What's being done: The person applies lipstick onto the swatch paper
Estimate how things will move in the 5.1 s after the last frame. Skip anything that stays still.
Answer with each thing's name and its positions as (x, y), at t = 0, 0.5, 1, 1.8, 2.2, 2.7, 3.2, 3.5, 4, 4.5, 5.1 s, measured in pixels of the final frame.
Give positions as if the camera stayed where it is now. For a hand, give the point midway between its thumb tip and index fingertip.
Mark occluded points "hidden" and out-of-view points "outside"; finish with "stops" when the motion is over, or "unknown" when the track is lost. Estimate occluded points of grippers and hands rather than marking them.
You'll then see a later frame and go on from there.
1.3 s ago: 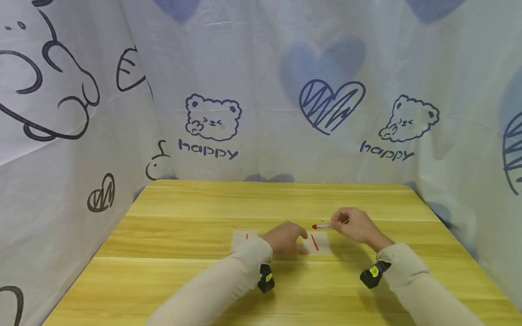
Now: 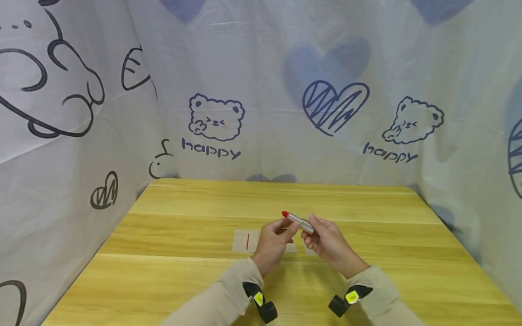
red lipstick in a silver tube: (300, 223) (297, 225) (293, 225) (295, 227) (294, 227) (295, 226) (301, 227) (304, 231) (303, 235) stops
clear lipstick cap: hidden hidden hidden hidden hidden hidden hidden (265, 263) (265, 263) (264, 261) (268, 246)
left hand: (295, 218) (292, 216) (287, 215) (288, 218) (287, 217) (287, 218) (283, 219) (271, 226) (265, 252) (262, 259) (266, 249)
right hand: (303, 217) (299, 219) (294, 220) (296, 217) (292, 221) (292, 225) (299, 224) (302, 229) (302, 233) (302, 233) (298, 232)

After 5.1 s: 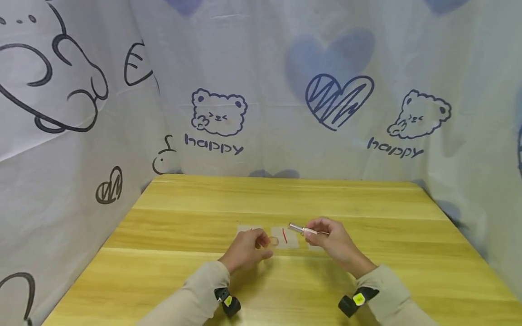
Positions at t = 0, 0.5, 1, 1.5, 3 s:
red lipstick in a silver tube: (303, 230) (298, 236) (292, 238) (293, 239) (345, 232)
clear lipstick cap: (271, 242) (273, 239) (275, 239) (280, 239) (337, 232)
left hand: (269, 245) (273, 239) (279, 236) (279, 237) (251, 236)
right hand: (301, 228) (295, 232) (290, 230) (290, 231) (329, 224)

